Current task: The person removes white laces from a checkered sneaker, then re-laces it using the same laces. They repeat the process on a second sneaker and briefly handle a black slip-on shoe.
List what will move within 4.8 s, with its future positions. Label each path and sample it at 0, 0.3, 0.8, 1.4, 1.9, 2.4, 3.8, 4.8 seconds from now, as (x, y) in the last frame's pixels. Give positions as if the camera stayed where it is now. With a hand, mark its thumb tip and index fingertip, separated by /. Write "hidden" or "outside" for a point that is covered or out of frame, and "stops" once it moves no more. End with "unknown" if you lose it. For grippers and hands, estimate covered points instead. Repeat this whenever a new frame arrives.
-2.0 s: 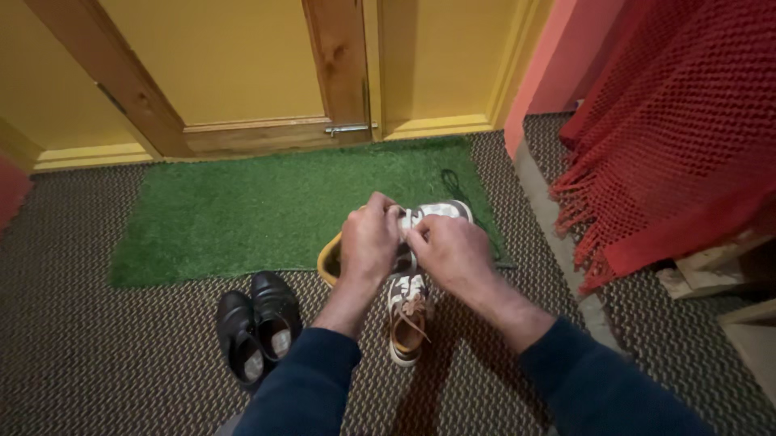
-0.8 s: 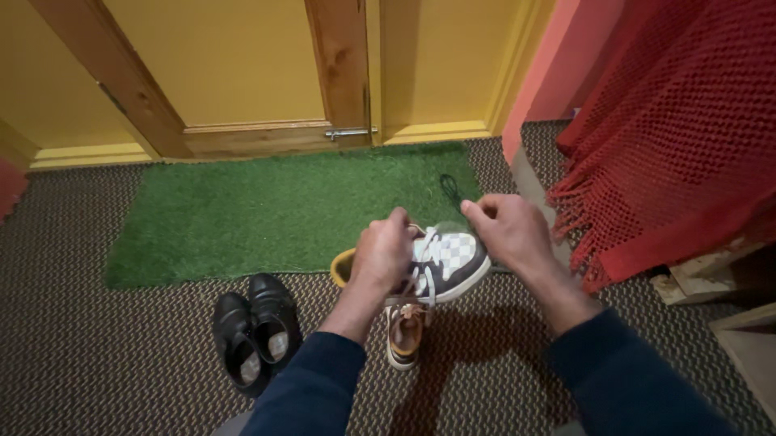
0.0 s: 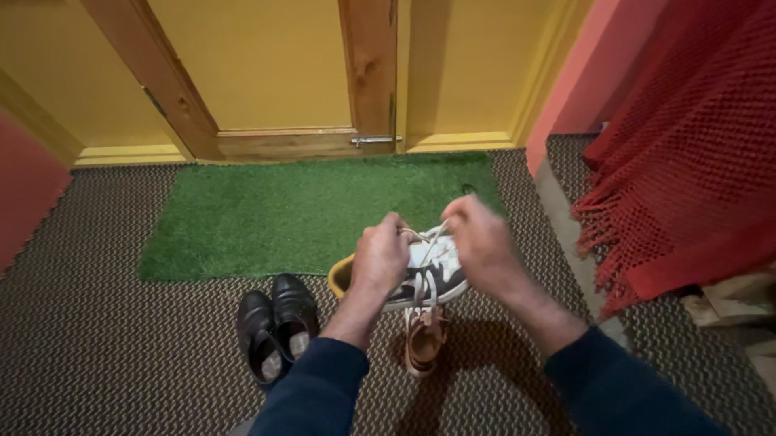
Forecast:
checkered sneaker with yellow collar: (409, 272) (422, 287) (419, 278) (430, 285) (419, 265) (411, 258) (439, 251) (353, 236)
white shoelace: (429, 248) (481, 235) (435, 275) (500, 245) (438, 252) (427, 254) (441, 240) (363, 234)
left hand: (406, 232)/(405, 232) (428, 243)/(422, 242) (423, 236)/(420, 235) (434, 243)/(429, 240) (414, 225)/(409, 226) (405, 223)/(399, 221) (421, 233)/(411, 244) (333, 216)/(348, 217)
right hand: (455, 217)/(451, 219) (531, 186)/(526, 181) (445, 277)/(438, 261) (511, 207)/(526, 186) (437, 251)/(452, 247) (429, 248)/(428, 256) (452, 212)/(445, 233) (372, 196)/(364, 211)

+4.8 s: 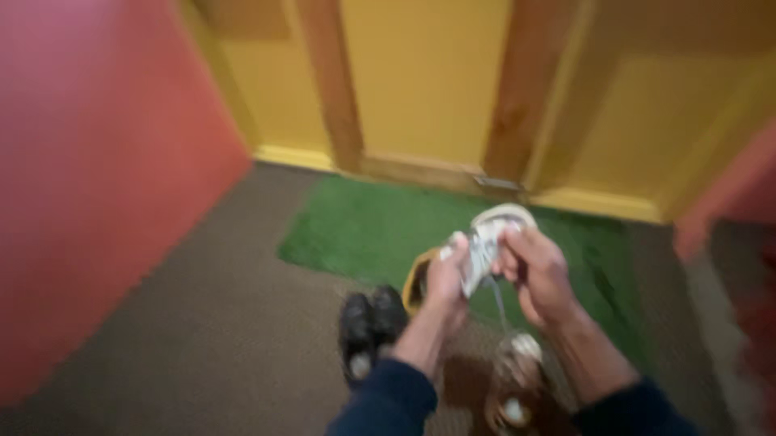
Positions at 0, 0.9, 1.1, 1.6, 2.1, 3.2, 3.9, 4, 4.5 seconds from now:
checkered sneaker with yellow collar: (474, 260) (445, 262) (440, 245) (463, 262) (494, 272) (476, 284) (478, 291) (472, 290) (445, 294)
white shoelace: (495, 260) (485, 277) (493, 247) (475, 260) (513, 270) (478, 258) (481, 257) (472, 259) (469, 252)
left hand: (460, 238)/(474, 241) (438, 237)/(451, 233) (438, 238)/(442, 226) (470, 249)/(468, 249) (449, 248)/(437, 213) (469, 252)/(472, 260) (466, 257)/(471, 264) (459, 258)/(463, 261) (426, 262)/(422, 261)
right hand: (511, 227)/(500, 239) (515, 296)/(502, 298) (583, 267)/(565, 281) (503, 262)/(516, 234) (532, 245)/(545, 223) (484, 264)/(489, 255) (496, 270)/(485, 249) (484, 272)/(477, 253) (495, 237)/(506, 248)

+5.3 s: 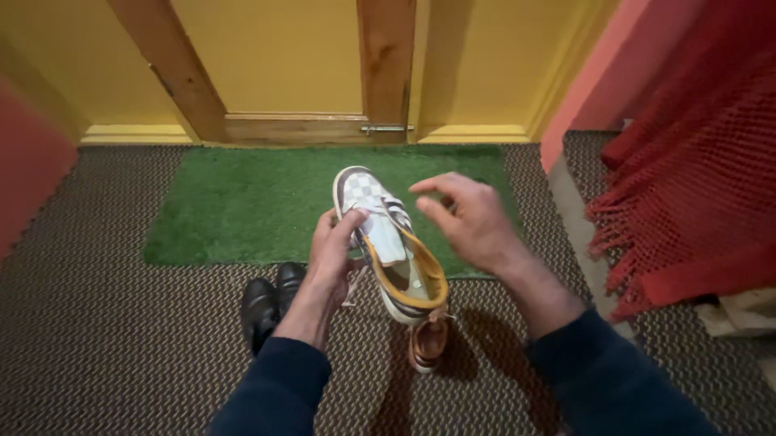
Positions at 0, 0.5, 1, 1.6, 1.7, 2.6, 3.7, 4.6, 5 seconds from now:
checkered sneaker with yellow collar: (389, 246) (405, 249) (402, 261) (383, 275) (379, 272) (375, 269) (355, 276) (393, 267) (372, 277)
white shoelace: (380, 208) (399, 213) (397, 222) (386, 230) (381, 227) (401, 222) (487, 217) (412, 239) (497, 161)
left hand: (361, 215)/(349, 207) (387, 218)/(370, 205) (396, 227)/(370, 213) (386, 230)/(366, 232) (372, 228)/(355, 233) (370, 229)/(356, 227) (351, 245)/(329, 241) (398, 235)/(367, 226) (373, 248)/(343, 237)
right hand: (421, 204)/(416, 189) (415, 226)/(415, 196) (404, 219)/(408, 219) (393, 233)/(407, 249) (384, 220)/(398, 240) (409, 210)/(417, 177) (523, 120)/(521, 124) (414, 232)/(424, 242) (601, 79)/(591, 100)

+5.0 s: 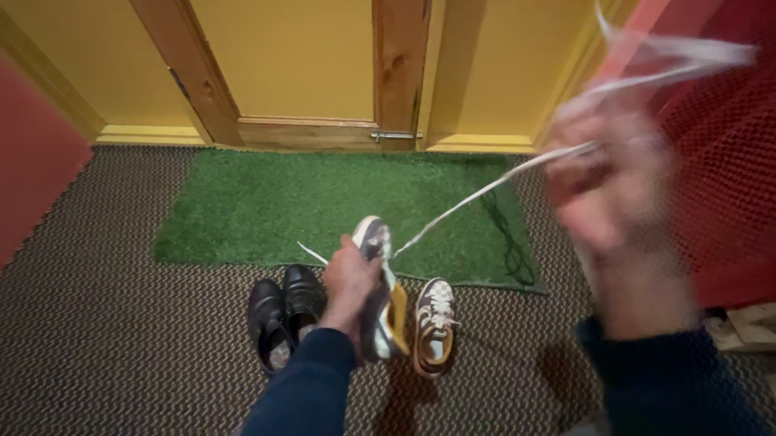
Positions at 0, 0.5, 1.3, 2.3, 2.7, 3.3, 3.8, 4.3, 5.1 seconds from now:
checkered sneaker with yellow collar: (380, 287) (406, 265) (382, 263) (367, 326) (355, 326) stops
white shoelace: (509, 177) (522, 213) (530, 237) (451, 258) (458, 215) (418, 227) (446, 202) (422, 211) (425, 235)
left hand: (380, 258)/(350, 246) (396, 233)/(385, 228) (376, 228)/(352, 227) (365, 306)/(346, 300) (434, 280)/(434, 239) (418, 219)/(419, 229) (420, 224)/(414, 236) (404, 203)/(406, 208) (422, 198)/(426, 198)
right hand: (614, 99)/(604, 120) (550, 161)/(558, 165) (562, 164)/(567, 164) (449, 246)/(450, 247) (448, 207)/(441, 200) (458, 219)/(447, 218) (478, 184)/(476, 189) (474, 201)/(473, 175) (440, 207)/(438, 199)

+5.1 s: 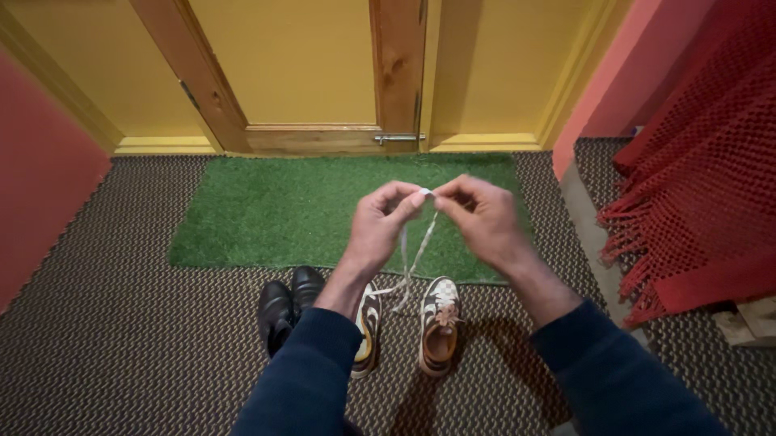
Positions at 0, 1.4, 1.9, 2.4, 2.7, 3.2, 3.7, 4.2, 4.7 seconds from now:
white shoelace: (424, 230) (518, 194) (524, 212) (422, 242) (410, 244) (410, 231) (414, 223) (474, 209) (587, 194)
left hand: (421, 196)/(425, 196) (405, 214)/(405, 233) (379, 221)/(373, 243) (423, 222)/(440, 230) (408, 219)/(428, 222) (414, 230)/(419, 243) (405, 205)/(397, 225) (418, 208)/(415, 225) (491, 224)/(497, 241)
right hand: (438, 203)/(436, 196) (683, 155)/(676, 159) (675, 168)/(684, 168) (431, 215)/(426, 217) (420, 239)/(416, 237) (448, 217)/(424, 199) (432, 219)/(428, 237) (521, 189)/(532, 214) (594, 197)/(590, 209)

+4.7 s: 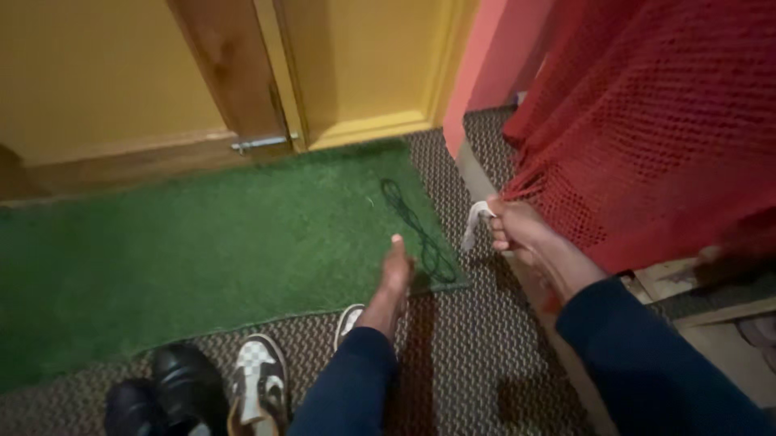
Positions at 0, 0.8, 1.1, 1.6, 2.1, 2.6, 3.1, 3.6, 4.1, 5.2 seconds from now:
white shoelace: (477, 220) (475, 244) (478, 282) stops
checkered sneaker with yellow collar: (349, 325) (349, 325) (349, 325) (366, 367) (341, 311) (353, 378) (354, 391) (337, 333) (352, 337) (335, 339)
left hand: (396, 238)/(408, 252) (465, 284)/(466, 295) (407, 295)/(409, 299) (334, 301)/(333, 303) (329, 306)/(329, 281) (334, 358)/(351, 320) (343, 356)/(371, 333) (331, 304)/(319, 295) (336, 306)/(324, 287) (332, 301)/(320, 302)
right hand: (492, 199)/(490, 215) (493, 270)/(491, 278) (444, 294)/(454, 296) (374, 403)/(376, 386) (365, 313)/(362, 301) (358, 312)/(355, 302) (358, 330)/(360, 315) (362, 299)/(361, 273) (350, 268)/(348, 259) (323, 293)/(328, 286)

